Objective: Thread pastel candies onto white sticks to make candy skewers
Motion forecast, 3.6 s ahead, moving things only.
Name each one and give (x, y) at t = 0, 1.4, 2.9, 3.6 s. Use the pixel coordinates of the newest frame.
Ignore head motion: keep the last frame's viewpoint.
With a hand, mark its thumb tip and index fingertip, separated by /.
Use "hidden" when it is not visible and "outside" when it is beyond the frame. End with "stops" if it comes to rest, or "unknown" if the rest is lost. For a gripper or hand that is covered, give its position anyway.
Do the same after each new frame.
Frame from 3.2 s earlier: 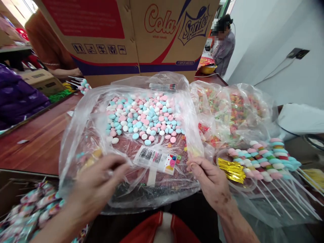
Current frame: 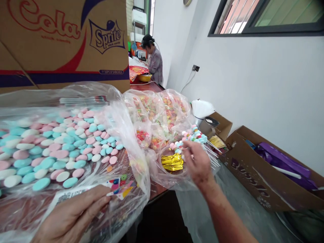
clear printed candy wrapper: hidden (90, 210) (92, 218) (91, 225)
pastel candy skewer: (191, 138) (145, 175) (131, 197) (124, 202)
right hand: (187, 151)/(182, 145) (175, 171)/(167, 170) (170, 177)/(162, 179) (163, 180)/(157, 185)

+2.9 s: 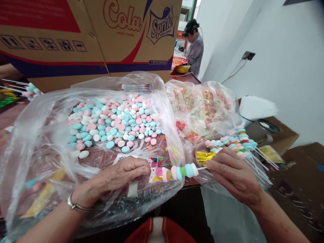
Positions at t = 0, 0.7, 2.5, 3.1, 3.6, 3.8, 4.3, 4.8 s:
clear printed candy wrapper: (144, 177) (144, 181) (139, 178) (141, 186) (143, 190) (141, 196) (149, 196) (152, 182)
pastel candy skewer: (173, 173) (167, 175) (149, 174) (147, 182) (147, 189) (150, 191) (151, 193) (154, 178)
left hand: (150, 169)/(139, 179) (153, 174)/(149, 182) (150, 192)/(151, 183) (149, 205)/(154, 189) (156, 219)/(160, 194) (160, 217)/(162, 194) (168, 169)/(160, 187) unknown
right hand: (214, 169)/(205, 168) (205, 170)/(198, 172) (186, 169)/(180, 169) (180, 170)/(179, 178) (173, 181)/(173, 184) (165, 187)/(164, 189) (172, 163)/(163, 152) (164, 167)/(162, 167)

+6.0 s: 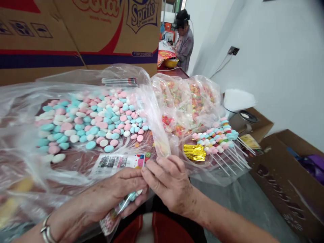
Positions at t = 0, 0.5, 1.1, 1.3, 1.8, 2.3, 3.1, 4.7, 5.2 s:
clear printed candy wrapper: (126, 202) (156, 177) (131, 179) (130, 181) (147, 185) (143, 186) hidden hidden hidden
pastel candy skewer: (129, 198) (158, 176) (133, 176) (132, 178) (150, 180) (146, 179) (158, 148) hidden hidden
gold twist tie: hidden hidden hidden hidden (155, 154) (148, 158) hidden hidden hidden
clear printed candy wrapper: (119, 163) (119, 163) (119, 163) (119, 163) (119, 163) (119, 163) (119, 163) (119, 163) (126, 169)
left hand: (153, 179)/(145, 196) (152, 178)/(149, 184) (147, 164)/(140, 176) (145, 164)/(140, 176) (162, 163)/(160, 169) (156, 162)/(154, 167) (148, 170)/(155, 168) unknown
right hand: (157, 183)/(146, 172) (172, 167)/(172, 172) (200, 148)/(197, 149) (202, 146)/(198, 146) (165, 158)/(162, 163) (160, 166)/(156, 169) (158, 152)/(157, 155) (142, 181)/(136, 189) (149, 182)/(144, 189)

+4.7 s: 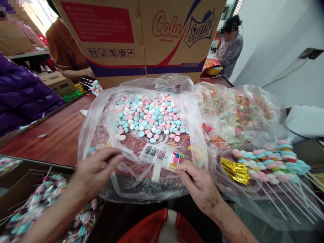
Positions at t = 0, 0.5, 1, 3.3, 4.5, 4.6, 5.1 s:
clear printed candy wrapper: (162, 157) (164, 158) (165, 158) (173, 157) (169, 157) (170, 160) (170, 162)
pastel candy skewer: hidden hidden hidden (315, 148) (203, 156) (203, 164) (196, 163)
right hand: (182, 172)/(176, 177) (187, 176)/(182, 180) (190, 174)/(185, 177) outside (253, 170)/(241, 165) (250, 168)/(238, 166) (238, 167)/(230, 170)

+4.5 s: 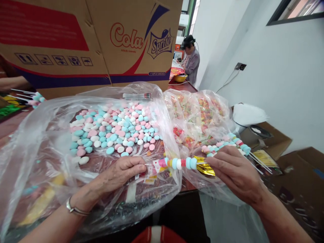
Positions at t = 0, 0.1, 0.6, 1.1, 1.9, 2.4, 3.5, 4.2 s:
clear printed candy wrapper: (142, 173) (142, 177) (143, 179) (146, 183) (142, 186) (137, 187) (142, 201) (142, 196)
pastel candy skewer: (175, 163) (175, 172) (169, 172) (163, 181) (155, 184) (148, 185) (149, 189) (144, 193)
left hand: (147, 166)/(141, 178) (148, 168)/(142, 180) (151, 174)/(143, 183) (160, 193)/(161, 193) (156, 207)/(157, 184) (150, 204)/(151, 192) (165, 198)/(163, 194) (162, 157)/(159, 167)
right hand: (214, 166)/(204, 164) (211, 166)/(202, 166) (203, 167)/(198, 170) (195, 171)/(189, 173) (187, 174)/(188, 182) (181, 178)/(185, 188) (165, 182)/(170, 186) (153, 175)/(157, 169)

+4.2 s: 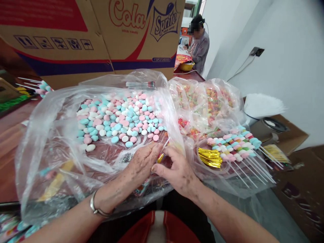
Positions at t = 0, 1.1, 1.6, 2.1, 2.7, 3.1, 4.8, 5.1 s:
clear printed candy wrapper: (145, 184) (145, 178) (147, 184) (149, 177) (152, 169) (152, 171) (159, 172) (153, 179)
pastel candy skewer: (147, 181) (149, 174) (150, 182) (152, 175) (153, 167) (154, 169) (162, 166) (155, 177)
left hand: (165, 147)/(162, 157) (167, 162)/(158, 173) unknown
right hand: (156, 164)/(160, 159) (170, 159)/(164, 156) (168, 175)/(165, 170) (199, 149)/(195, 152) (212, 150)/(210, 151) (212, 150)/(207, 150) (172, 157)/(171, 161) (173, 172)/(168, 169)

